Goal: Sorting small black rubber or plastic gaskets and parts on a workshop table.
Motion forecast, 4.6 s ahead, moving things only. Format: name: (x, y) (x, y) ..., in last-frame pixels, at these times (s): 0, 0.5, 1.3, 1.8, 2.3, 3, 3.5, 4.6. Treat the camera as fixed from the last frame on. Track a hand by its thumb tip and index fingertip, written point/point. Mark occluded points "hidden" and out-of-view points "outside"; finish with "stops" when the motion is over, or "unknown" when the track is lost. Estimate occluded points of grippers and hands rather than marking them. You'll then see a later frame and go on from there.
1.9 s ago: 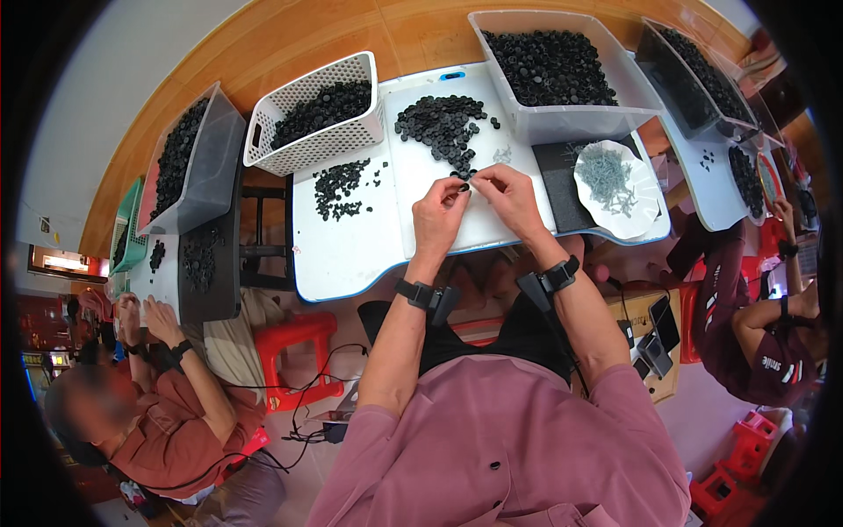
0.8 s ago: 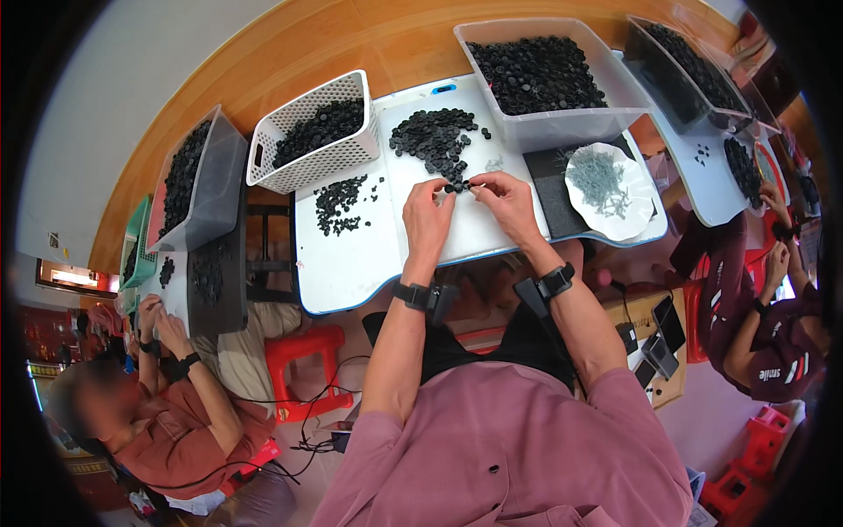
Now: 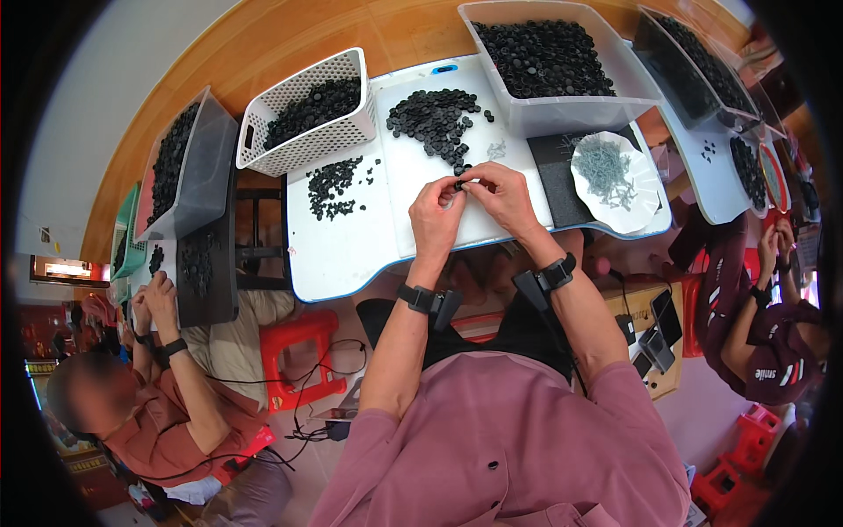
left hand: (462, 191)/(453, 178) (463, 191)/(454, 178) (463, 192)/(457, 180) (461, 190)/(454, 180) (456, 186)/(455, 180) (459, 191)/(455, 180) (458, 187)/(452, 177) (421, 158)/(415, 148)
right hand: (467, 185)/(464, 177) (471, 185)/(464, 176) (470, 186)/(464, 178) (466, 189)/(461, 184) (466, 194)/(460, 183) (511, 152)/(506, 146) (507, 151)/(504, 148) (494, 162)/(492, 157)

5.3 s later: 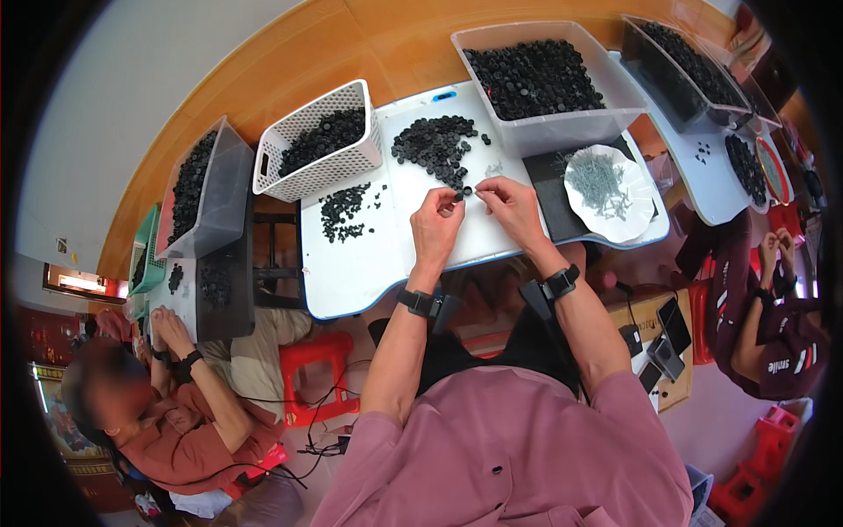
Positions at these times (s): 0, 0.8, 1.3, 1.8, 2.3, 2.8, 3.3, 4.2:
small black plastic wheel: hidden hidden hidden (462, 207) (464, 209) (464, 208) (466, 208) (483, 189)
thin metal pin: (477, 192) (499, 172) (495, 174) (472, 202) (469, 206) (469, 205) (469, 202) (476, 190)
left hand: (462, 203)/(454, 194) (461, 204)/(458, 192) (476, 183)/(471, 168) (469, 211)/(461, 200) (469, 211)/(462, 202) (469, 212)/(462, 202) (470, 212)/(462, 203) (453, 208)/(445, 191)
right hand: (481, 194)/(478, 190) (501, 175)/(501, 172) (498, 177)/(498, 173) (478, 202)/(476, 196) (477, 207)/(475, 203) (473, 208)/(476, 202) (474, 206)/(473, 199) (481, 195)/(478, 188)

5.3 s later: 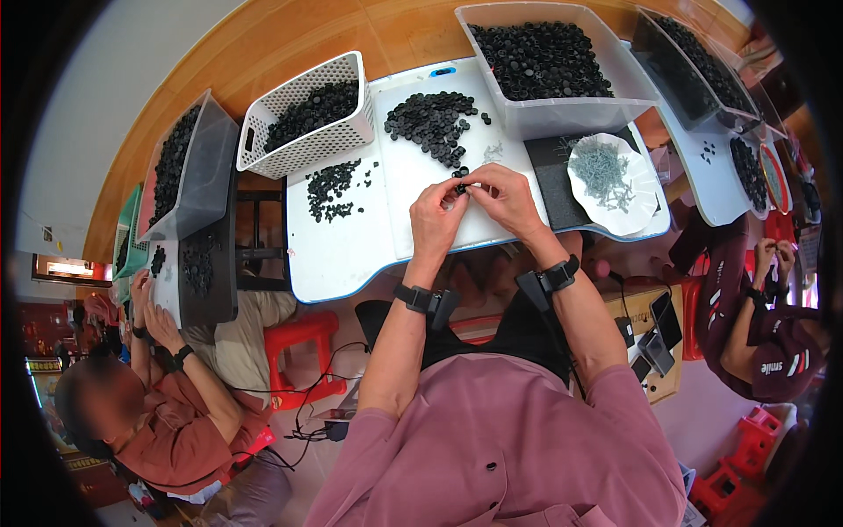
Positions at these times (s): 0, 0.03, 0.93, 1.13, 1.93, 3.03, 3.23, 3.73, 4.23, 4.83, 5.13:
left hand: (465, 195)/(458, 179) (465, 196)/(459, 179) (463, 196)/(456, 180) (464, 197)/(457, 181) (463, 196)/(457, 183) (460, 193)/(457, 186) (460, 195)/(456, 187) (464, 200)/(459, 187) (460, 196)/(456, 185) (384, 140)/(371, 125) (396, 146)/(386, 128)
right hand: (474, 190)/(465, 179) (473, 190)/(465, 179) (472, 188)/(469, 180) (470, 188)/(468, 181) (473, 190)/(467, 183) (482, 180)/(478, 169) (505, 166)/(502, 156) (487, 166)/(499, 155) (487, 166)/(492, 154) stops

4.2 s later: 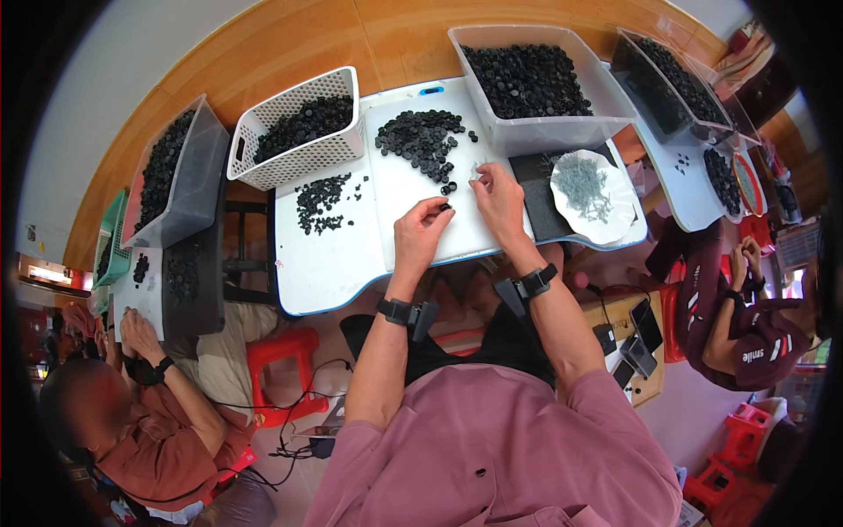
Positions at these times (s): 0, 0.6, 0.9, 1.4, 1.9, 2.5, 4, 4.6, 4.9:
thin metal pin: (472, 182) (474, 181) (477, 176) (473, 181) (472, 183) (470, 183) (456, 195) (464, 189) (467, 186)
small black plastic wheel: hidden hidden hidden hidden hidden (442, 184) (451, 199) (470, 189) (475, 186)
left hand: (450, 213)/(446, 202) (380, 156)/(368, 141) (390, 163)/(381, 145) (443, 191)/(440, 179) (444, 186)/(448, 177) (442, 192)/(445, 180) (455, 206)/(451, 196) (451, 207)/(444, 191) (452, 206)/(442, 188)
right hand: (475, 184)/(481, 172) (483, 183)/(480, 180) (481, 182)/(480, 177) (478, 184)/(478, 179) (476, 184)/(476, 181) (475, 185)/(474, 181) (462, 199)/(461, 194) (469, 194)/(465, 187) (470, 190)/(469, 183)

